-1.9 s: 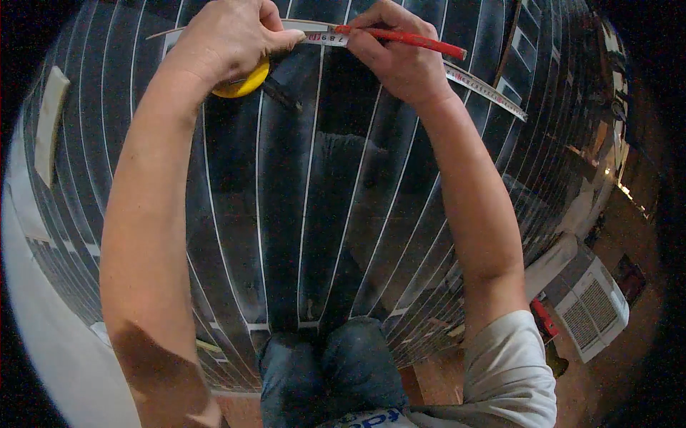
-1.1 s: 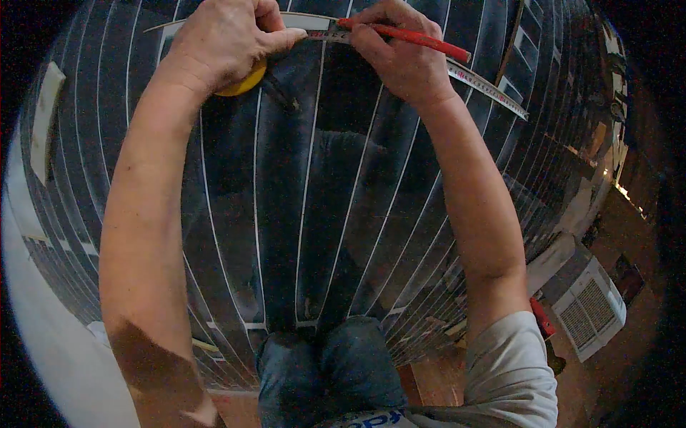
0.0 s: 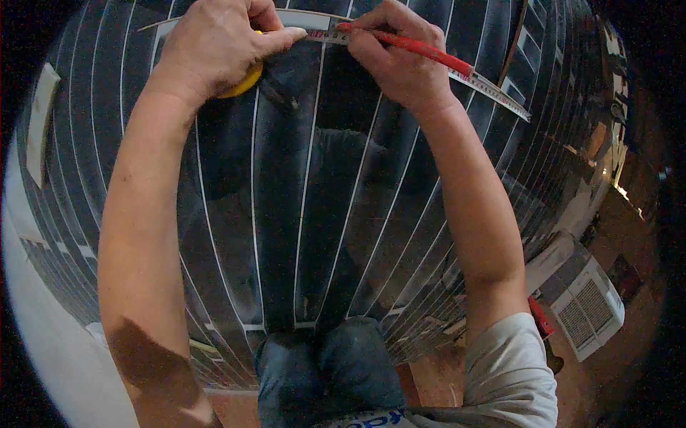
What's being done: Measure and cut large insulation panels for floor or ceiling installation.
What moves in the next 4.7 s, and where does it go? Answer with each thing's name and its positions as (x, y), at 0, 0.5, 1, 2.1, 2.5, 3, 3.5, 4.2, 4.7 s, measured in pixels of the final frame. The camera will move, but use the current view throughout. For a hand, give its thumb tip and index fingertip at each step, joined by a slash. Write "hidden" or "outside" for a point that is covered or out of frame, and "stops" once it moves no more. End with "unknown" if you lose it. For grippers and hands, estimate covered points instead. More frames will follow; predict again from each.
yellow tape measure: (242, 80) (243, 82) (231, 82) (223, 63) (208, 73) (217, 73) (207, 75) (196, 67) (225, 61)
red carpenter pencil: (407, 44) (404, 43) (475, 114) (526, 127) (513, 128) (516, 131) (517, 126) (507, 117) (522, 131)
left hand: (299, 33)/(270, 40) (307, 36)/(274, 43) (280, 38)/(251, 31) (297, 20)/(266, 29) (266, 26)/(237, 24) (268, 20)/(241, 29) (257, 28)/(240, 33) (251, 18)/(225, 27) (287, 18)/(259, 22)
right hand: (351, 31)/(367, 31) (350, 29)/(362, 27) (462, 72)/(464, 54) (525, 110)/(535, 113) (517, 116)/(528, 114) (521, 123)/(531, 124) (525, 117)/(533, 119) (520, 107)/(526, 108) (528, 113)/(531, 117)

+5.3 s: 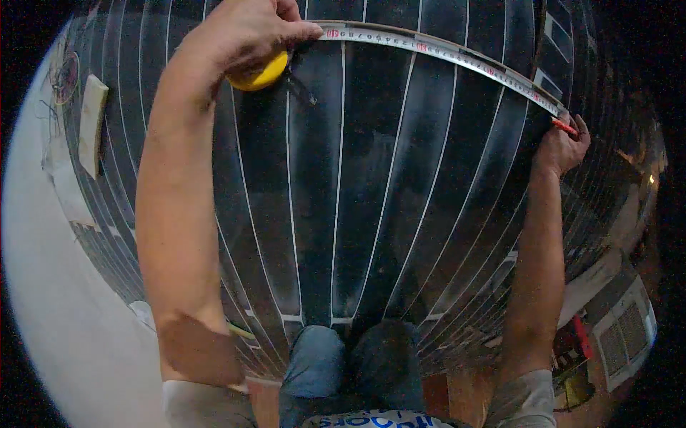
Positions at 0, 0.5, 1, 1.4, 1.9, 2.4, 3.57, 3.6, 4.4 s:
yellow tape measure: (259, 72) (247, 86) (247, 85) (256, 94) (256, 95) (281, 114) (286, 112) (282, 114) (292, 117)
left hand: (324, 27)/(297, 36) (315, 17)/(287, 31) (333, 12)/(304, 23) (324, 27)/(303, 38) (320, 28)/(300, 43) (305, 106)/(301, 91) (303, 145)/(297, 110) (305, 144)/(300, 108) (306, 144)/(303, 107)
right hand: (564, 106)/(574, 114) (565, 98)/(576, 107) (569, 99)/(579, 106) (572, 102)/(581, 108) (566, 101)/(577, 109) (564, 109)/(572, 111) (553, 116)/(559, 113) stops

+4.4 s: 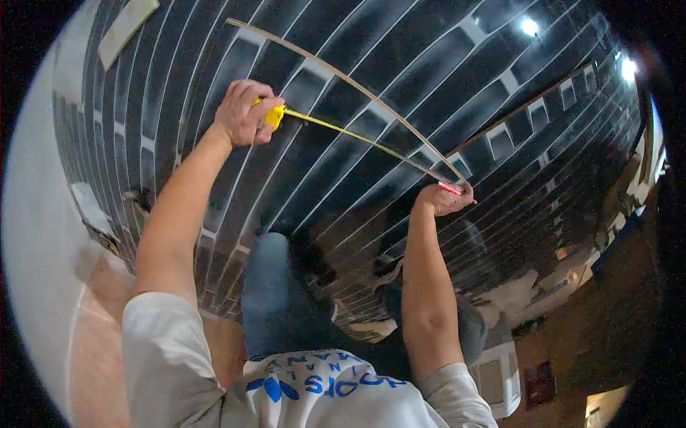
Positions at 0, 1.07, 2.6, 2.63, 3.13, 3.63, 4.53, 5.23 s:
yellow tape measure: (270, 113) (261, 267) (268, 286) stops
red carpenter pencil: (452, 189) (459, 134) (482, 126) (502, 143) (525, 242) (567, 198) (399, 98) (399, 104)
metal try square: hidden hidden (348, 285) (348, 285) (333, 289) (328, 258) (308, 102) (307, 113)
left hand: (270, 123)/(280, 102) (283, 236)/(263, 227) (329, 288)/(322, 291) (334, 288)/(325, 289) (335, 294)/(327, 292) (223, 313)/(217, 303) (270, 154)/(285, 139) (359, 124)/(363, 97)
right hand: (461, 183)/(465, 181) (458, 140)/(462, 129) (472, 138)/(468, 113) (492, 150)/(489, 125) (518, 246)/(531, 227) (564, 194)/(571, 176) (375, 103)/(383, 77) (375, 100)/(375, 82)

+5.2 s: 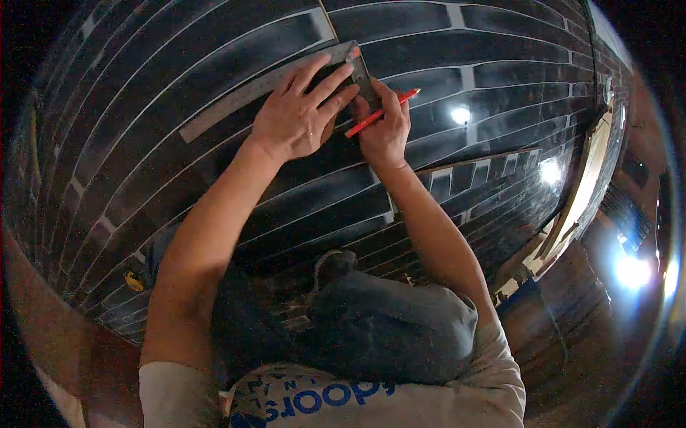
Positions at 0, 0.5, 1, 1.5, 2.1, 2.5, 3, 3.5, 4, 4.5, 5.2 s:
red carpenter pencil: (382, 112) (382, 116) (383, 117) (386, 113) (389, 112) (392, 116) (223, 67) (208, 106) (210, 112) (223, 101) (253, 76)
metal try square: (281, 78) (275, 82) (275, 85) (275, 83) (272, 85) (266, 90) hidden hidden hidden hidden hidden
left hand: (328, 114)/(353, 89) (334, 119)/(356, 91) (336, 121)/(360, 90) (349, 115)/(366, 85) (343, 119)/(363, 81) (340, 125)/(361, 85) unknown
right hand: (359, 99)/(372, 81) (362, 102)/(375, 81) (365, 102)/(376, 81) (367, 96)/(377, 80) (370, 99)/(377, 88) (382, 97)/(388, 83) (211, 77)/(219, 67) (205, 114)/(203, 101) (210, 117)/(204, 108) (218, 111)/(216, 102) (250, 83)/(254, 73)

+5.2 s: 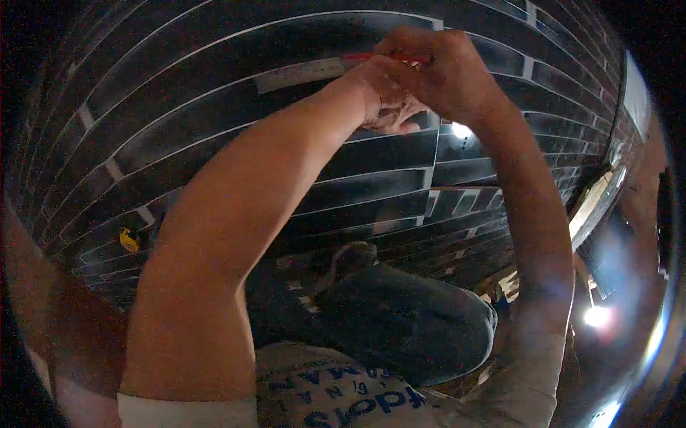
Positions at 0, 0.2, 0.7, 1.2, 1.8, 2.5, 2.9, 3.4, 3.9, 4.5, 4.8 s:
red carpenter pencil: (386, 59) (435, 56) (455, 56) (459, 59) (463, 66) (317, 74) (306, 72) (296, 64) (430, 56) (470, 67) (498, 148)
metal try square: hidden (333, 67) (345, 66) (346, 66) (329, 70) (290, 75) (284, 78) (276, 76) (330, 66) (359, 63) (431, 120)
right hand: (384, 64)/(385, 56) (424, 60)/(424, 51) (452, 58)/(454, 59) (460, 66)/(462, 66) (460, 71)/(459, 64) (310, 81)/(321, 71) (299, 80)/(303, 68) (291, 73)/(296, 61) (425, 70)/(422, 57) (417, 77)/(443, 56) (457, 147)/(474, 131)

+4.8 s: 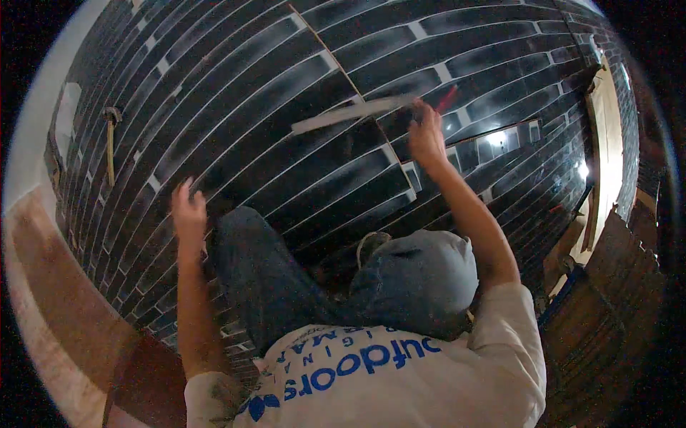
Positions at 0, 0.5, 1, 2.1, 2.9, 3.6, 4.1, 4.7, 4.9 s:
yellow tape measure: (191, 280) (196, 291) (200, 299) hidden hidden hidden hidden hidden hidden
metal try square: (359, 110) (420, 175) (420, 175) (420, 175) (420, 175) (420, 175) hidden hidden hidden
large black panel with white stripes: (241, 182) (241, 182) (241, 182) (227, 212) (184, 291) (150, 325) (195, 233) (592, 28) hidden
left hand: (200, 197)/(192, 184) (198, 250)/(175, 243) (213, 292)/(200, 294) (216, 290)/(229, 283) (122, 357)/(129, 349) (93, 358)/(96, 353) unknown
right hand: (411, 123)/(417, 103) (450, 218)/(462, 215) (423, 196)/(429, 180) (400, 116)/(408, 127) (424, 295)/(433, 284) outside (582, 368)/(568, 357) unknown

